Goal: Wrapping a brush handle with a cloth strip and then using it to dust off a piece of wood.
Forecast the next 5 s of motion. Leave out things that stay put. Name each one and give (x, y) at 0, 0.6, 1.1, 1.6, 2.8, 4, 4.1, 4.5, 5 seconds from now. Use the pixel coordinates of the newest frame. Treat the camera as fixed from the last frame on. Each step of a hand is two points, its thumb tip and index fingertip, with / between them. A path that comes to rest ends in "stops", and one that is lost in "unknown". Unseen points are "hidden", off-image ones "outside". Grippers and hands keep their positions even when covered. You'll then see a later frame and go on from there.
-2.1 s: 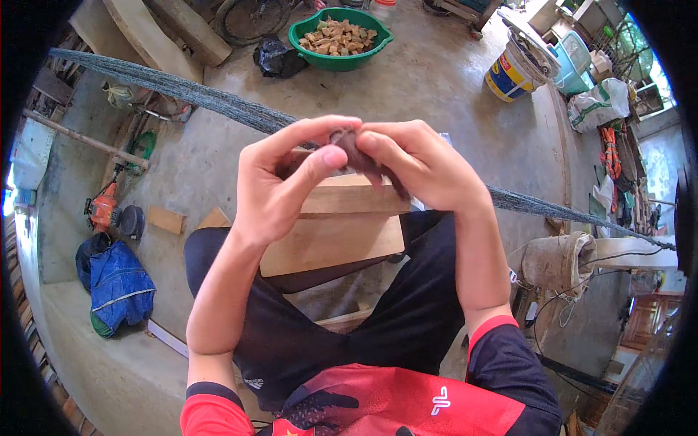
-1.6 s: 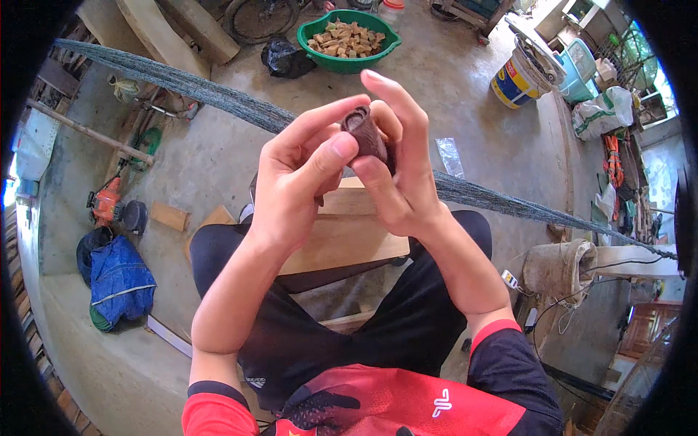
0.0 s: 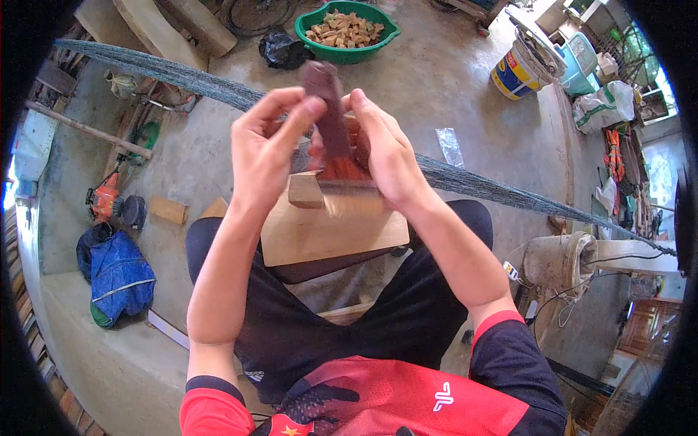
wooden paintbrush: (345, 170) (376, 150) (382, 154) (358, 119) (341, 121) (328, 130) (336, 127) (353, 127) (328, 116)
brown cloth strip: (327, 106) (320, 83) (328, 91) (304, 70) (285, 71) (285, 78) (281, 77) (274, 84) (285, 59)
left hand: (318, 105)/(319, 100) (312, 97)/(314, 93) (320, 105)/(329, 115) (291, 88)/(304, 92) (295, 102)/(304, 108) (289, 122)/(299, 121) (289, 124)/(298, 123) (310, 118)/(323, 126) (306, 106)/(305, 106)
right hand: (355, 96)/(328, 102) (362, 102)/(332, 144) (360, 94)/(372, 165) (362, 102)/(346, 109) (354, 101)/(335, 89) (349, 106)/(319, 123) (350, 100)/(330, 110) (356, 106)/(324, 143) (334, 122)/(324, 123)

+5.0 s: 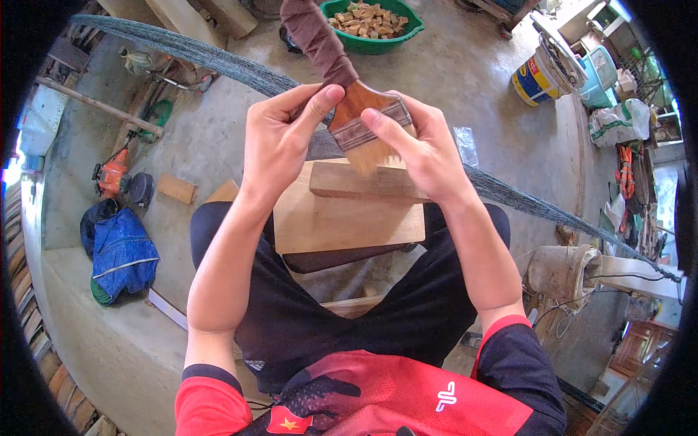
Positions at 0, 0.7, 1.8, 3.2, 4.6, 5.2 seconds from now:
wooden paintbrush: (359, 105) (376, 100) (365, 134) (351, 104) (375, 118) (382, 117)
brown cloth strip: (317, 41) (325, 46) (314, 57) (307, 45) (327, 75) (318, 83)
left hand: (336, 92)/(334, 93) (333, 88)/(356, 101) (343, 106)/(358, 93) (331, 94)/(321, 98) (309, 100)/(309, 97) (319, 107)/(323, 107)
right hand: (367, 111)/(353, 111) (402, 91)/(370, 98) (394, 117)/(344, 112) (363, 112)/(356, 99) (365, 124)/(355, 97) (363, 121)/(369, 85)

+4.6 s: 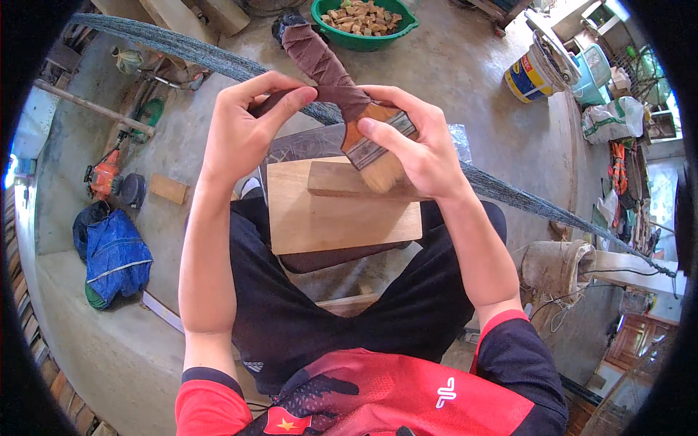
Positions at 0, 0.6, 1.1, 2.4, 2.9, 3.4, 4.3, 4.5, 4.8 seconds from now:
wooden paintbrush: (374, 117) (382, 116) (408, 108) (388, 122) (383, 93) (380, 108) (377, 115) (372, 126) (371, 146)
brown cloth strip: (325, 72) (317, 81) (348, 58) (307, 78) (308, 71) (313, 63) (323, 59) (318, 65) (313, 65)
left hand: (307, 97)/(307, 95) (318, 105)/(322, 105) (319, 107)/(326, 111) (291, 91)/(296, 62) (290, 78)/(295, 71) (263, 69)/(282, 85) (275, 72)/(303, 74) (276, 77)/(302, 83) (298, 78)/(328, 134)
right hand: (364, 123)/(354, 95) (362, 119)/(368, 83) (387, 109)/(388, 93) (407, 90)/(371, 112) (377, 108)/(372, 84) (394, 100)/(376, 81) (388, 104)/(349, 105) (390, 109)/(340, 119) (384, 116)/(350, 124)

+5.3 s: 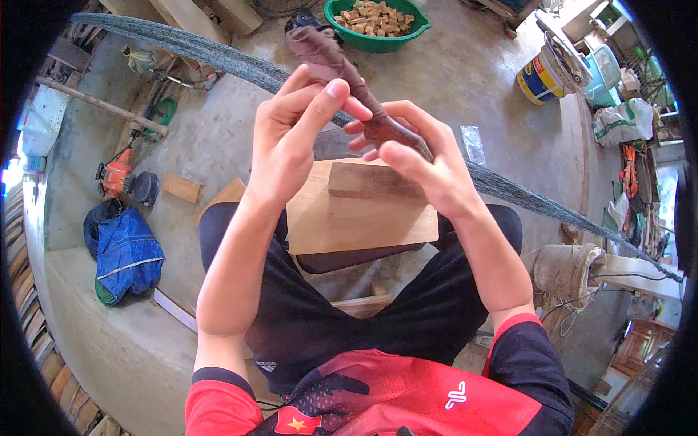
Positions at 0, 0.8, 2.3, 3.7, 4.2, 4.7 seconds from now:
wooden paintbrush: (390, 131) (380, 135) (377, 146) (358, 135) (371, 146) (369, 144)
brown cloth strip: (332, 65) (351, 68) (370, 79) (373, 73) (390, 84) (391, 77)
left hand: (335, 89)/(361, 105) (312, 78)/(336, 80) (348, 101)/(357, 106) (358, 96)/(357, 93) (370, 110)/(370, 100) (377, 115)/(358, 79)
right hand: (374, 143)/(363, 119) (387, 118)/(373, 122) (393, 120)/(365, 120) (370, 120)/(391, 89) (399, 115)/(391, 92) (405, 96)/(398, 96)

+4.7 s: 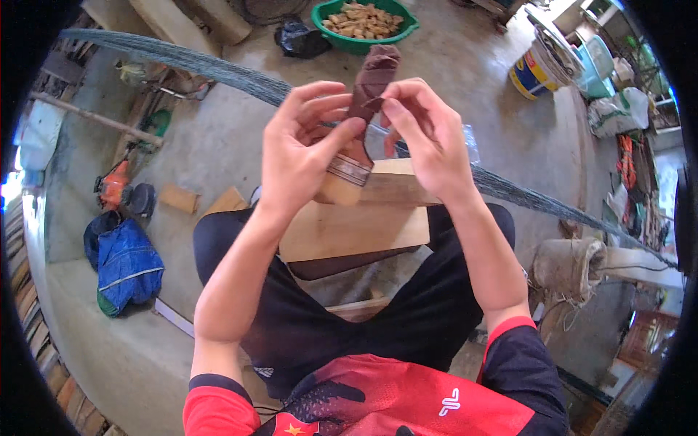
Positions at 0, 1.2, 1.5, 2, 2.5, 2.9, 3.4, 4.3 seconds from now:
wooden paintbrush: (353, 153) (343, 159) (335, 185) (306, 190) (277, 166) (274, 163) (282, 163) (284, 156)
brown cloth strip: (373, 83) (375, 97) (372, 131) (355, 181) (358, 182) (357, 180) (366, 180) (362, 173)
left hand: (360, 123)/(341, 87) (351, 131)/(348, 109) (352, 154)/(345, 135) (332, 190)/(333, 175) (337, 188)/(331, 177) (332, 185)/(327, 180) (339, 190)/(334, 182) (336, 185)/(332, 178)
right hand: (388, 102)/(381, 102) (395, 109)/(393, 106) (388, 157)/(389, 148) (373, 197)/(377, 192) (370, 193)/(375, 183) (368, 192)/(374, 183) (369, 190)/(371, 174) (350, 176)/(354, 163)

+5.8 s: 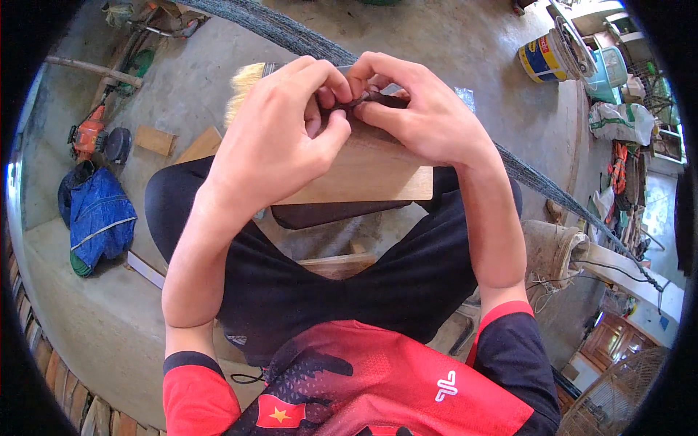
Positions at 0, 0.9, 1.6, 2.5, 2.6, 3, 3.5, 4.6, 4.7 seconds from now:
wooden paintbrush: (260, 74) (240, 85) (235, 83) (300, 88) (296, 90) (292, 90) (281, 76) (392, 138) (394, 132)
brown cloth strip: (360, 102) (354, 98) (370, 96) (364, 96) (362, 96) (367, 97) (352, 88) (444, 73) (441, 76)
left hand: (335, 109)/(340, 92) (340, 108)/(343, 90) (343, 109)/(325, 100) (326, 93)/(329, 90) (323, 90)/(326, 87) (336, 89)/(333, 82) (319, 71)/(305, 70) (402, 92)/(380, 108) (409, 88)/(389, 97)
right hand: (359, 110)/(358, 96) (356, 101)/(362, 87) (361, 106)/(351, 90) (363, 107)/(357, 88) (362, 108)/(354, 89) (361, 108)/(353, 89) (354, 102)/(352, 85) (434, 44)/(419, 69) (439, 41)/(422, 67)

